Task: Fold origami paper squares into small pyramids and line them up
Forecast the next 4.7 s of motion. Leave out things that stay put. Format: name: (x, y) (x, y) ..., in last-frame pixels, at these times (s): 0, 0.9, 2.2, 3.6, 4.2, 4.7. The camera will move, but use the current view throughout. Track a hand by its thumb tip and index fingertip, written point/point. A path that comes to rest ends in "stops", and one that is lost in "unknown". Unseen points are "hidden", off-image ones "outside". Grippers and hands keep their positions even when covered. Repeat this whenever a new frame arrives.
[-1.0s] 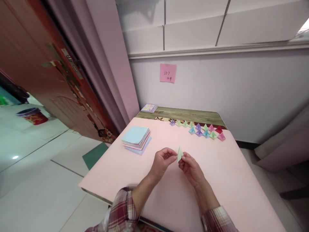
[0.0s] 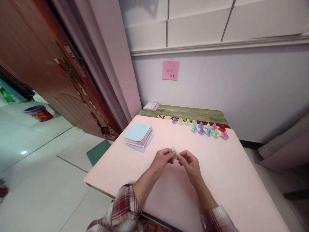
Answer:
light green origami pyramid: (175, 153) (175, 161) (177, 156) (176, 160) (173, 156) (175, 157)
left hand: (176, 152)/(176, 156) (177, 158)/(174, 160) (179, 161)/(178, 155) (177, 156)/(176, 156) (172, 152)/(171, 153) (175, 154)/(172, 157)

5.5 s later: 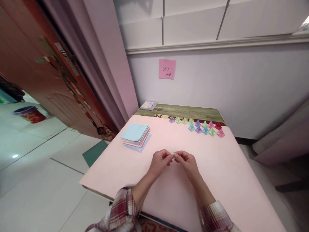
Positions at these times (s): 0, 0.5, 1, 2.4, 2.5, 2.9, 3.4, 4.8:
left hand: (174, 155)/(172, 160) (176, 155)/(175, 158) (173, 155)/(172, 156) (168, 153)/(170, 154) (167, 153)/(169, 154) (165, 154)/(168, 153) (165, 156)/(171, 156) (167, 155)/(171, 153)

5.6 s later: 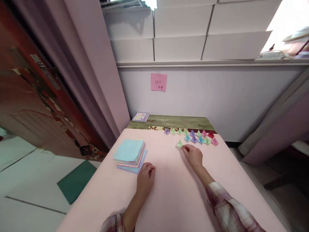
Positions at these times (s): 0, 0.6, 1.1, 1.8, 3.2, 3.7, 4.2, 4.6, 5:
light green origami pyramid: (180, 145) (180, 138) stops
light blue paper square: (129, 150) (129, 150) (129, 150) (132, 150) (145, 145) (127, 137) (134, 150) (158, 156) (176, 171)
left hand: (153, 169)/(156, 171) (153, 168)/(156, 171) (154, 169)/(156, 170) (138, 167)/(134, 152) (143, 152)/(144, 152) (130, 150)/(133, 149) (130, 154)/(129, 157) (161, 170)/(166, 170) (165, 185)/(171, 185)
right hand: (185, 149)/(183, 148) (183, 140)/(182, 141) (189, 152)/(187, 156) (189, 171)/(188, 171) (189, 171)/(188, 171) (188, 171)/(187, 171) (188, 172)/(188, 172) (189, 171)/(190, 165) (190, 176)/(186, 160)

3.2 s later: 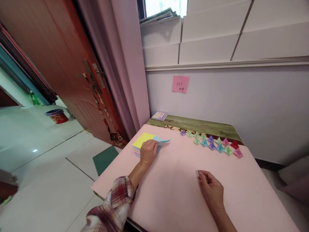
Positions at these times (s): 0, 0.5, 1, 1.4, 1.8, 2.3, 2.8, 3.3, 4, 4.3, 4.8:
light blue paper square: (160, 140) (146, 130) (150, 143) (171, 152) (187, 170) (185, 174) (183, 175) (193, 173) (195, 177) (192, 177) (191, 181)
left hand: (158, 144)/(159, 144) (147, 140)/(150, 140) (147, 144)/(145, 147) (172, 164)/(176, 165) (174, 179)/(179, 180) (170, 178)/(179, 171) (173, 173)/(178, 175) (184, 173)/(188, 174) (189, 175)/(190, 164) (193, 174)/(191, 176) (190, 174)/(187, 177)
right hand: (200, 172)/(199, 173) (199, 173)/(199, 174) (199, 173)/(199, 174) (200, 173)/(202, 169) (201, 178)/(199, 162) (199, 180)/(193, 175) (199, 177)/(196, 172) (215, 169)/(196, 168) (201, 174)/(200, 173) (198, 175)/(197, 176) (202, 174)/(202, 177)

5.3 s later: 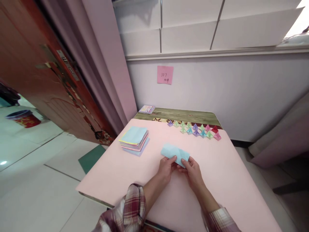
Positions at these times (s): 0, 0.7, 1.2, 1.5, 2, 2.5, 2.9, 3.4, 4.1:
light blue paper square: (175, 155) (171, 157) (171, 155) (171, 155) (174, 159) (177, 159) (178, 166) (177, 162) (176, 170)
left hand: (178, 156)/(178, 157) (174, 157)/(174, 158) (172, 157)/(176, 160) (172, 157)/(177, 160) (178, 164)/(179, 167) (176, 161)/(176, 162) (179, 166)/(179, 166) (177, 163)/(177, 164) (177, 164)/(175, 166)
right hand: (181, 159)/(181, 158) (181, 165)/(179, 161) (182, 161)/(183, 162) (181, 159)/(184, 160) (180, 162)/(180, 162) (178, 164)/(177, 164) (185, 158)/(183, 160) (179, 164)/(181, 153) (180, 163)/(180, 163)

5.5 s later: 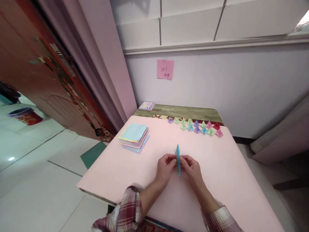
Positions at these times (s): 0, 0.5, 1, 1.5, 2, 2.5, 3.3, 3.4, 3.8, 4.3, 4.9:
left hand: (178, 159)/(177, 158) (177, 157)/(176, 159) (179, 158)/(176, 160) (178, 158)/(175, 160) (177, 158)/(175, 160) (178, 162)/(177, 162) (178, 162)/(175, 155) (178, 162)/(176, 155) (178, 161)/(174, 153) (179, 163)/(176, 154) (171, 156)/(175, 154)

